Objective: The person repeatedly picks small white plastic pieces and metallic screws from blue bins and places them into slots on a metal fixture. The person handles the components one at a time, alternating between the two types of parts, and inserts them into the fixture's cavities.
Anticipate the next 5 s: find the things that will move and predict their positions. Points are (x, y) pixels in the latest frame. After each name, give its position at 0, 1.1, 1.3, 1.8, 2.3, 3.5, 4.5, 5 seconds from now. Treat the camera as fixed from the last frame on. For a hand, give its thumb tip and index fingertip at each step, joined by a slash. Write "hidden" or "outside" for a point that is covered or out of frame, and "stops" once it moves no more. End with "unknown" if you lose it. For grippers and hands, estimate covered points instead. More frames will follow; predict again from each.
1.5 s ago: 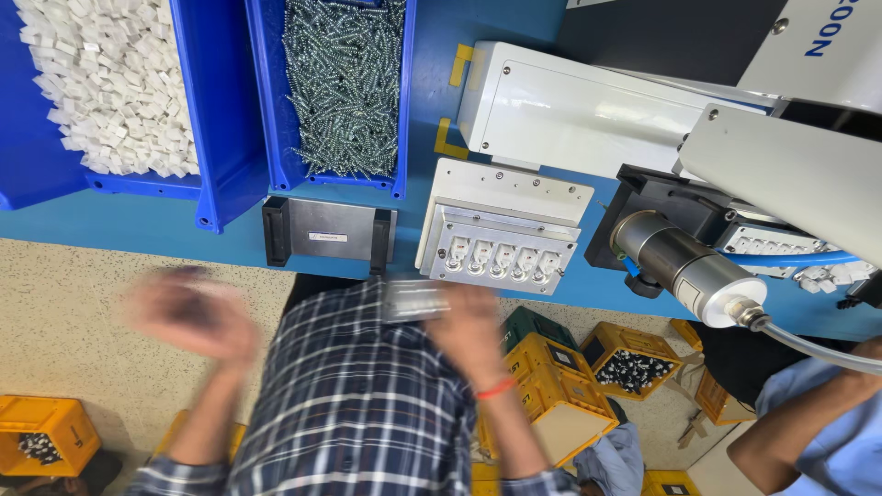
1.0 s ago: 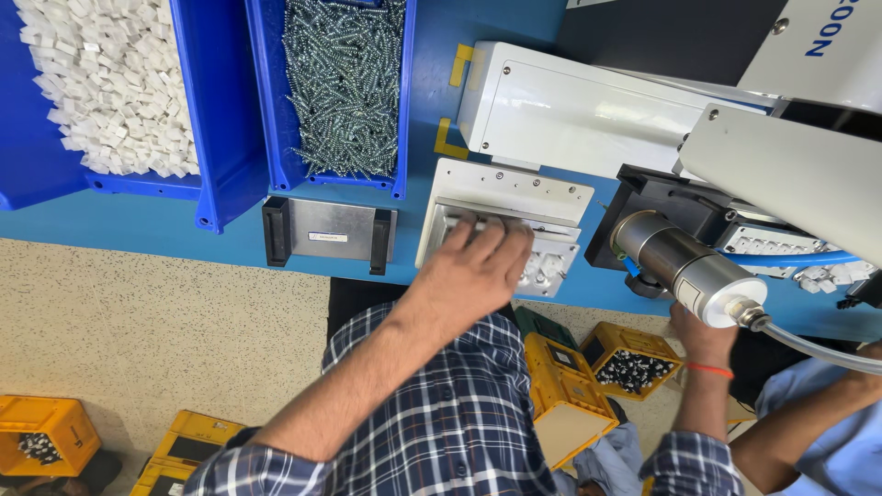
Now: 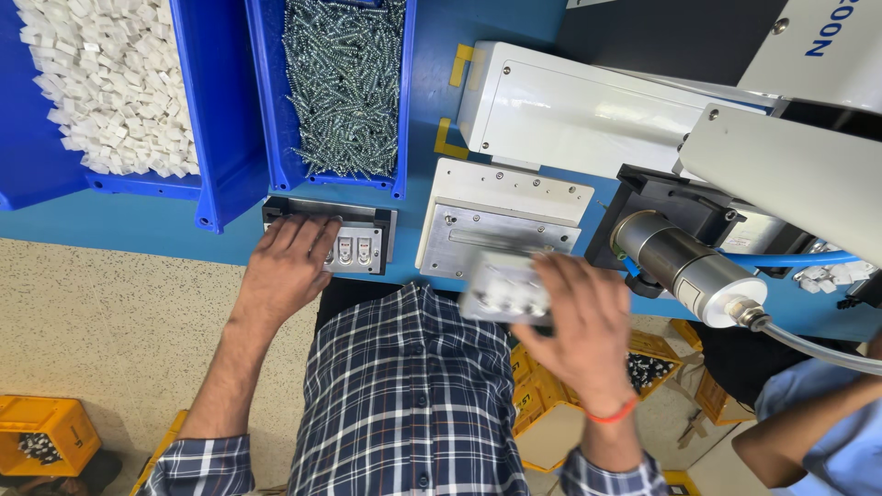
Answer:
metal fixture plate with five slots: (521, 289) (510, 256) stops
handful of metal screws: hidden hidden hidden hidden hidden (332, 254) (251, 359) (253, 303)
left hand: (325, 275)/(333, 222) (350, 280)/(350, 238) (374, 299)/(367, 275) (368, 221)/(356, 194) (359, 100)/(354, 77) (313, 294)/(319, 271) (240, 318)/(304, 308) (250, 280)/(262, 285)
right hand: (514, 309)/(545, 260) (564, 279)/(625, 218) (652, 232)/(705, 194) (723, 174)/(754, 155) (573, 302)/(579, 290) (362, 240)/(321, 237) (275, 360)/(258, 335) (336, 311)/(341, 304)

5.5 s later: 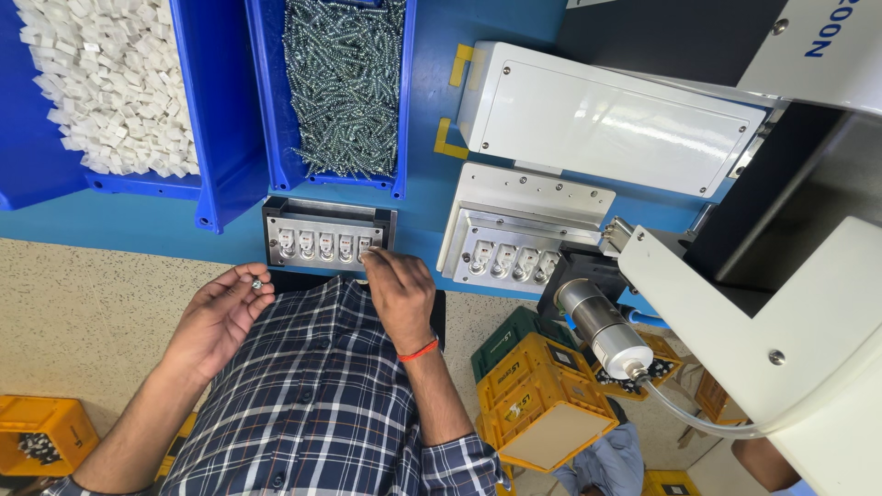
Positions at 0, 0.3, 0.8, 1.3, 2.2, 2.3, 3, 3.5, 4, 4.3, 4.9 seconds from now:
handful of metal screws: (256, 284) (258, 281) (266, 284) (280, 284) (278, 305) (275, 304) (280, 310) (257, 292) (261, 299) (270, 301) (273, 298)
left hand: (245, 278)/(264, 269) (245, 277)/(262, 265) (256, 287)/(266, 263) (273, 295)/(291, 271) (270, 304)/(288, 303) (268, 302)/(286, 300) (278, 314)/(293, 316) (252, 295)/(263, 285) (256, 305)/(266, 296) (266, 313)/(276, 300) (273, 306)/(279, 295)
right hand: (364, 262)/(367, 255) (365, 264)/(368, 257) (318, 288)/(320, 271) (284, 301)/(287, 288) (290, 330)/(289, 317) (289, 330)/(288, 317) (290, 336)/(295, 319) (344, 267)/(348, 257) (317, 280)/(310, 264) (284, 319)/(274, 309) (292, 302)/(301, 298)

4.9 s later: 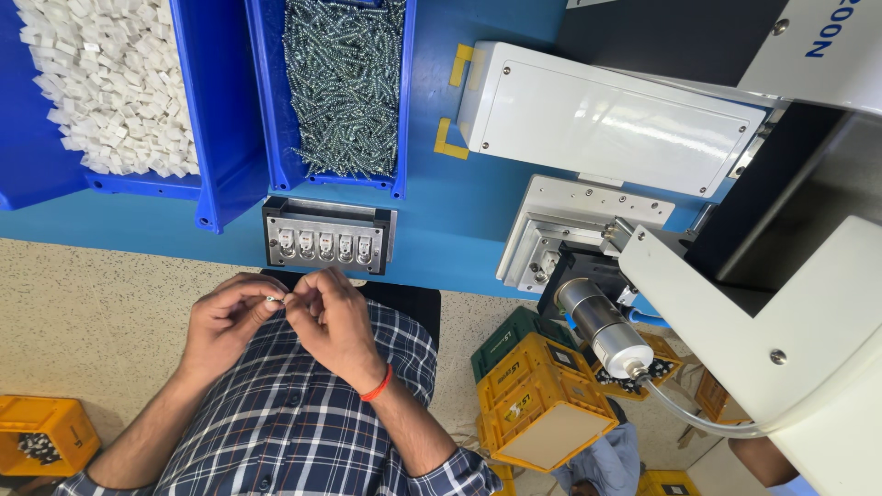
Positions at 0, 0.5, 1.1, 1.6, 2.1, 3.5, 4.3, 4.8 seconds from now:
handful of metal screws: (273, 299) (241, 278) (239, 282) (254, 292) (250, 293) (257, 288) stops
left hand: (273, 307)/(279, 296) (239, 283)/(244, 275) (236, 285)/(245, 271) (252, 299)/(262, 285) (256, 302)/(258, 288) (270, 300)/(265, 284) (260, 303)/(268, 285) (251, 300)/(260, 285)
right hand: (291, 303)/(301, 299) (321, 266)/(329, 261) (328, 260)/(328, 250) (273, 312)/(262, 304) (263, 302)/(269, 291) (283, 287)/(283, 283) (280, 309)/(284, 291) (279, 298)/(289, 290)

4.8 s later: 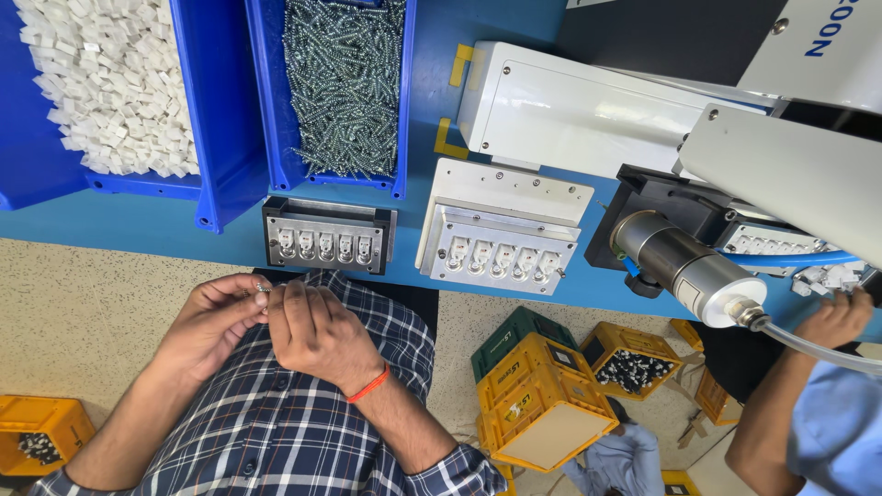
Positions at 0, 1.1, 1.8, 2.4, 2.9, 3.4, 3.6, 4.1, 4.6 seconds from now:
handful of metal screws: (262, 288) (254, 328) (248, 329) (257, 314) (261, 315) (252, 308) (252, 314) (258, 302) (248, 328)
left hand: (253, 298)/(262, 284) (241, 336)/(249, 313) (241, 336)/(247, 325) (252, 322)/(261, 306) (255, 326)/(258, 309) (249, 307)/(260, 303) (238, 318)/(250, 301) (255, 314)/(255, 298) (255, 340)/(262, 326)
right hand: (281, 296)/(291, 287) (265, 343)/(252, 341) (261, 343)/(251, 341) (256, 329)/(266, 319) (270, 328)/(277, 316) (267, 325)/(273, 316) (269, 328)/(268, 308) (269, 326)/(272, 302) (268, 344)/(267, 331)

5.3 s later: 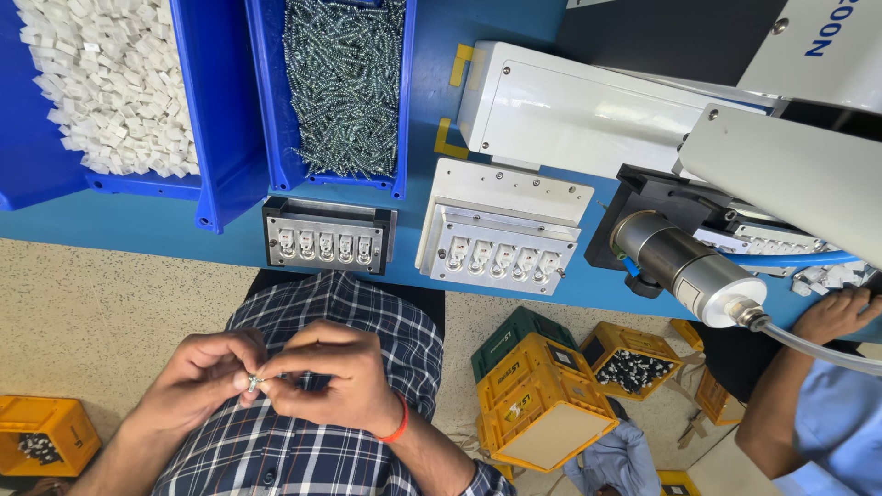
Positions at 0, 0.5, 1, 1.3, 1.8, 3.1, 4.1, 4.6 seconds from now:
handful of metal screws: (254, 380) (252, 384) (260, 391) (247, 387) (260, 384) (251, 393) (260, 395) (257, 416)
left hand: (245, 380)/(253, 377) (250, 392)/(258, 377) (254, 394)/(260, 381) (253, 397)/(263, 390) (266, 391)/(274, 375) (255, 402)/(258, 388) (248, 395)/(250, 387) (255, 425)/(248, 395)
right hand: (271, 385)/(268, 371) (278, 394)/(270, 386) (278, 394)/(273, 387) (276, 418)/(261, 401) (289, 404)/(288, 381) (262, 422)/(252, 393) (278, 393)/(278, 383) (266, 422)/(265, 404)

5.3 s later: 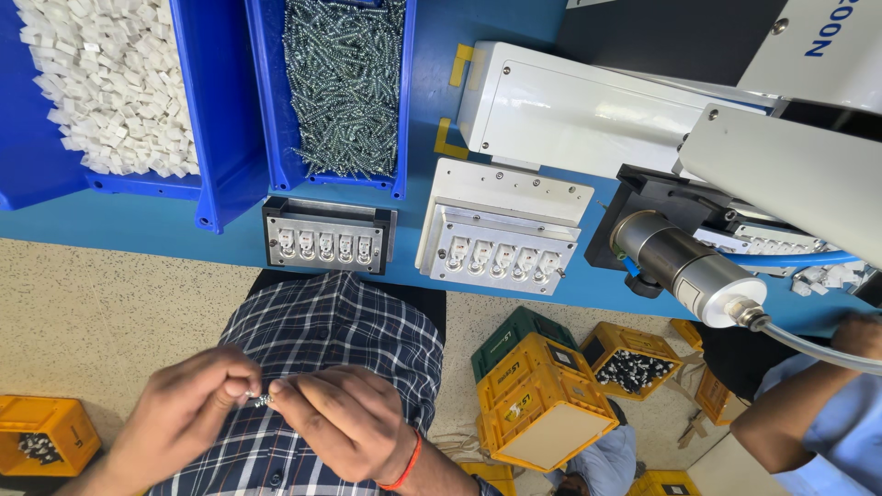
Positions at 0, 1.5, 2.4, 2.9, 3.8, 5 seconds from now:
handful of metal screws: (260, 400) (226, 274) (233, 283) (262, 287) (194, 294) hidden
left hand: (250, 384)/(252, 385) (220, 273)/(234, 280) (229, 285)/(245, 291) (259, 288)/(272, 294) (170, 285)/(205, 269) (82, 73)/(110, 54)
right hand: (268, 409)/(273, 389) (308, 297)/(316, 288) (311, 261)/(308, 250) (273, 294)/(266, 276) (283, 254)/(282, 245) (320, 314)/(329, 298)

